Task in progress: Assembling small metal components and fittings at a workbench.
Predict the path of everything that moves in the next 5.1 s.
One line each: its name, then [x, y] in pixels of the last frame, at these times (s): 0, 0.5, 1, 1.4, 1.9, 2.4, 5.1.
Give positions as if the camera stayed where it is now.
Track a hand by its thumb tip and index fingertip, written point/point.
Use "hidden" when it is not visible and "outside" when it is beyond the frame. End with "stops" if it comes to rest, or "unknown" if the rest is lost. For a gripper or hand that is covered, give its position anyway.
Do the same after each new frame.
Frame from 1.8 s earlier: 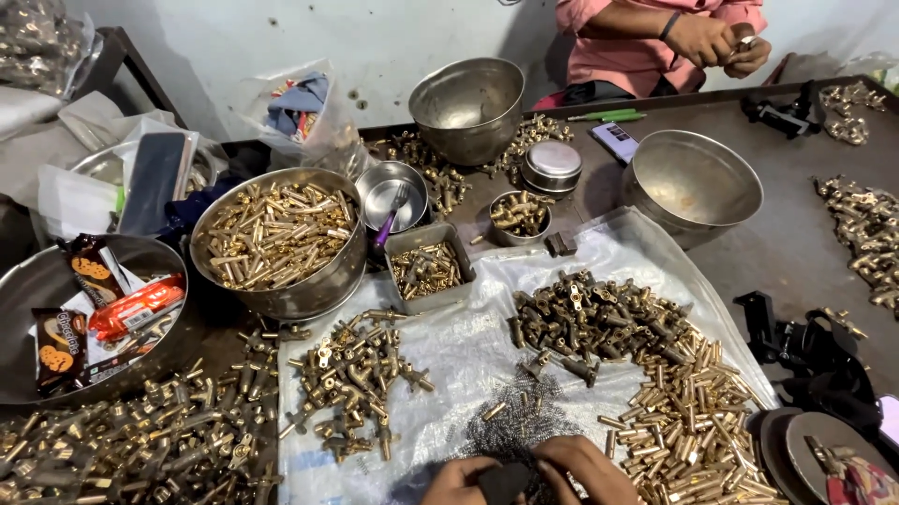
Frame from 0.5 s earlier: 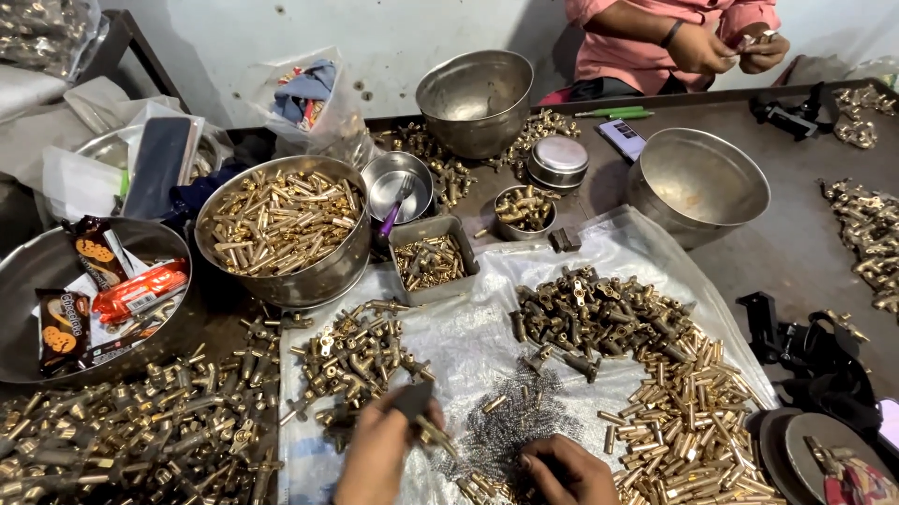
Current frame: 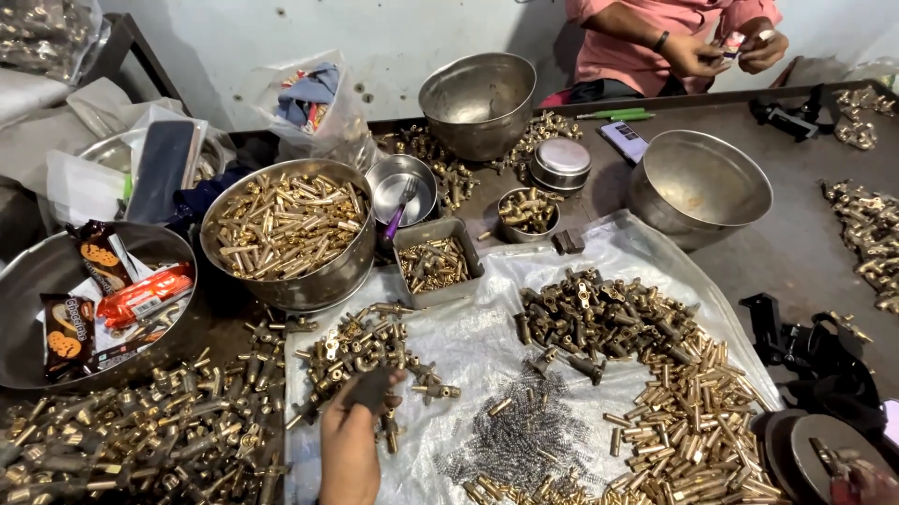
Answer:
left hand: [372, 387]/[388, 370] [443, 424]/[459, 381] [440, 407]/[454, 383] [412, 378]/[413, 328] [364, 374]/[361, 335] [378, 381]/[379, 335] [488, 440]/[475, 399]

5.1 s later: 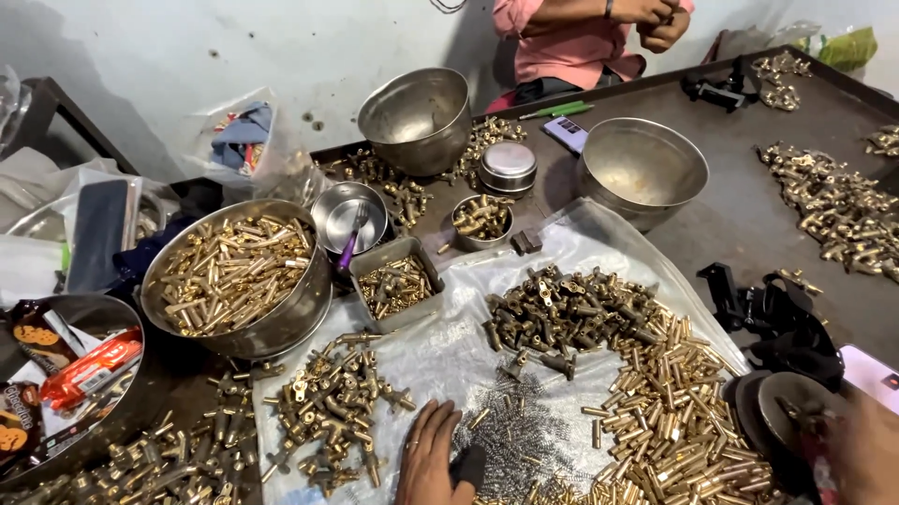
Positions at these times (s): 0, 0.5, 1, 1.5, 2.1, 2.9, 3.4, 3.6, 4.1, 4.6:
brass valve fitting: hidden hidden hidden hidden [509, 439] [472, 467] [483, 475] [484, 470] [494, 499] [489, 497]
left hand: [469, 453]/[452, 413] [473, 461]/[454, 415] [474, 451]/[454, 411] [469, 446]/[453, 410] [507, 476]/[482, 409] [493, 477]/[493, 456] [490, 498]/[499, 459] [488, 502]/[497, 461] [494, 502]/[502, 473] [499, 500]/[507, 486]

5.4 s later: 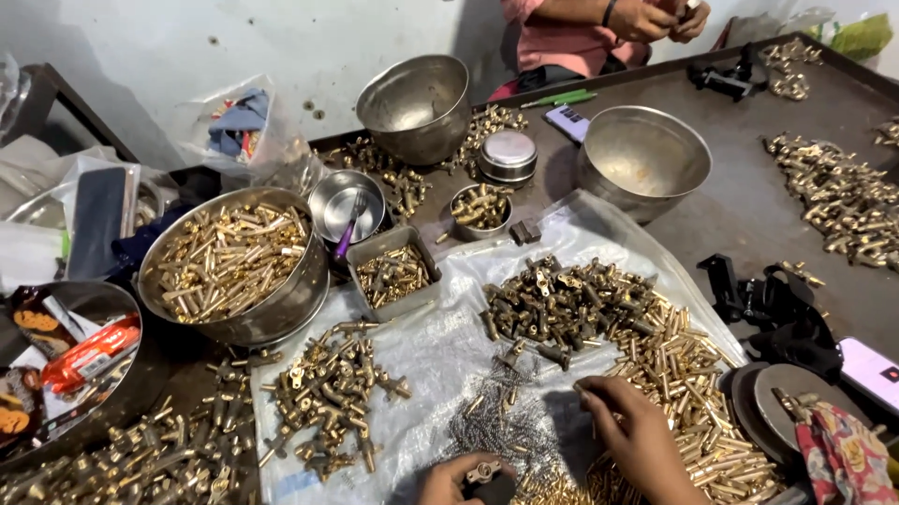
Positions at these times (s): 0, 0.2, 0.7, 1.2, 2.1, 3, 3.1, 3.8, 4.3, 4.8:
brass valve fitting: [483, 473] [500, 459] [513, 475] [515, 488] [483, 498] outside outside hidden hidden hidden
brass valve fitting: hidden hidden hidden hidden hidden hidden hidden [463, 457] [483, 459] [494, 464]
left hand: [496, 494]/[505, 464] [502, 489]/[517, 455] [522, 502]/[529, 470] outside/[532, 495] [487, 448]/[503, 481] [492, 458]/[512, 481] [495, 455]/[512, 483] [480, 480]/[494, 451] [494, 487]/[498, 463] [495, 496]/[508, 467]
right hand: [582, 406]/[583, 391] [547, 443]/[543, 431] [537, 454]/[528, 448] [533, 476]/[525, 470] [547, 465]/[543, 444] [517, 495]/[520, 479] [525, 470]/[526, 455] [551, 407]/[549, 384] [545, 417]/[547, 394] [524, 445]/[521, 431]

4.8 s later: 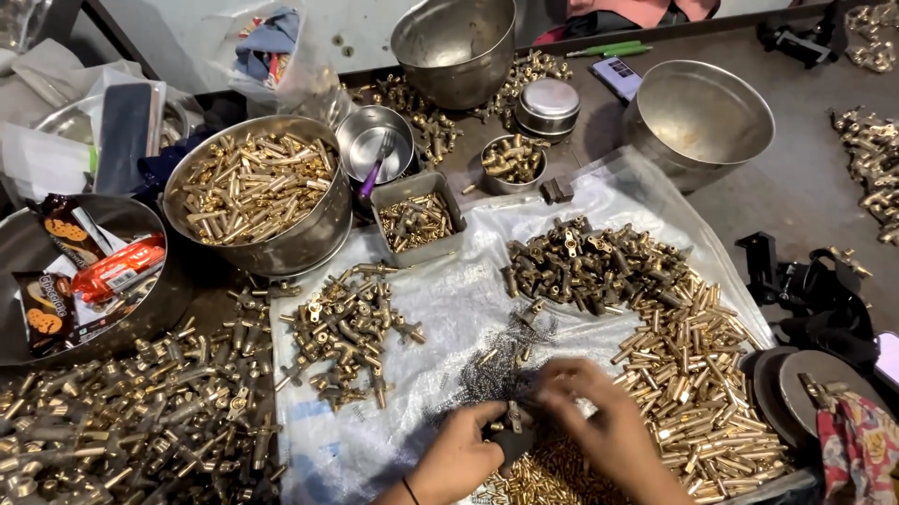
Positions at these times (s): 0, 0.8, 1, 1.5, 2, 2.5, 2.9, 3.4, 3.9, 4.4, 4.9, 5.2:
brass valve fitting: [511, 418] [489, 422] [496, 418] [499, 421] [485, 455] [436, 403] [445, 403] [472, 435] [484, 449] hidden hidden hidden
small brass pin: hidden hidden [535, 356] [503, 406] hidden hidden hidden hidden hidden hidden hidden hidden
left hand: [509, 447]/[524, 423] [499, 448]/[519, 431] [494, 449]/[514, 429] [506, 448]/[510, 439] [494, 411]/[508, 422] [439, 362]/[458, 377] [442, 363]/[464, 399] [469, 388]/[486, 409] [481, 410]/[495, 412] [361, 324]/[350, 290] [502, 393]/[504, 357] [533, 388]/[539, 364]
right hand: [545, 403]/[543, 389] [527, 361]/[541, 342] [539, 373]/[545, 351] [521, 410]/[511, 394] [511, 432]/[507, 383] [489, 476]/[477, 458] [495, 474]/[482, 456] [498, 424]/[497, 407] [504, 436]/[507, 425] [517, 419]/[519, 408] [666, 308]/[685, 282] [643, 331]/[644, 312]

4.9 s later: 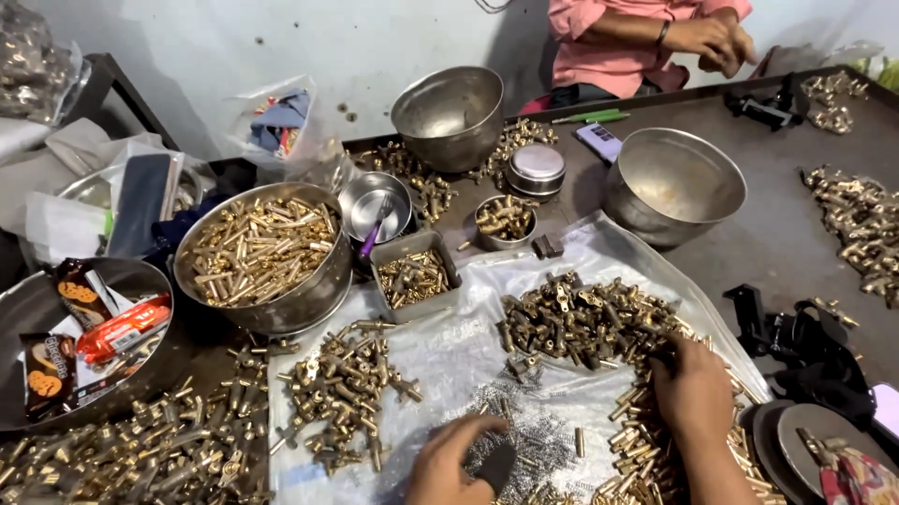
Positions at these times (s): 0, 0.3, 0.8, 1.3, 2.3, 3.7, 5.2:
brass valve fitting: hidden [613, 361] [491, 456] [498, 474] hidden [495, 467] [490, 502]
left hand: [491, 455]/[493, 416] [522, 448]/[528, 423] [509, 475]/[509, 447] [501, 496]/[514, 464] outside/[492, 503] [513, 490]/[521, 468] [500, 457]/[513, 501]
right hand: [653, 361]/[670, 335] [630, 386]/[630, 366] [549, 401]/[553, 384] [511, 467]/[514, 453] [619, 413]/[613, 388] [540, 463]/[531, 444] [569, 498]/[560, 481]

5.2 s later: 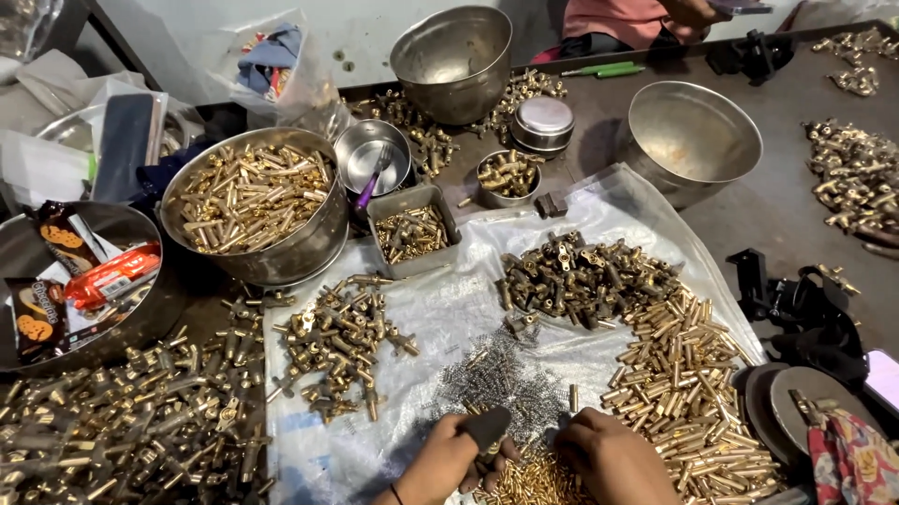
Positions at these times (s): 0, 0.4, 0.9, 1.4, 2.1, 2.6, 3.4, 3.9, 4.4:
brass valve fitting: hidden hidden hidden hidden hidden [500, 407] [497, 432] [496, 442] [489, 430]
left hand: [498, 414]/[510, 455] [480, 399]/[495, 451] [480, 400]/[495, 430] [486, 413]/[498, 438] [485, 434]/[497, 453] [493, 448]/[508, 418] [501, 455]/[506, 448] [499, 469]/[516, 446] [508, 451]/[519, 442]
right hand: [564, 454]/[555, 437] [560, 453]/[560, 436] [512, 449]/[509, 430] [505, 453]/[509, 441] [592, 322]/[601, 297] [557, 374]/[553, 348] [529, 423]/[524, 398] [517, 457]/[511, 442] [542, 410]/[539, 395]

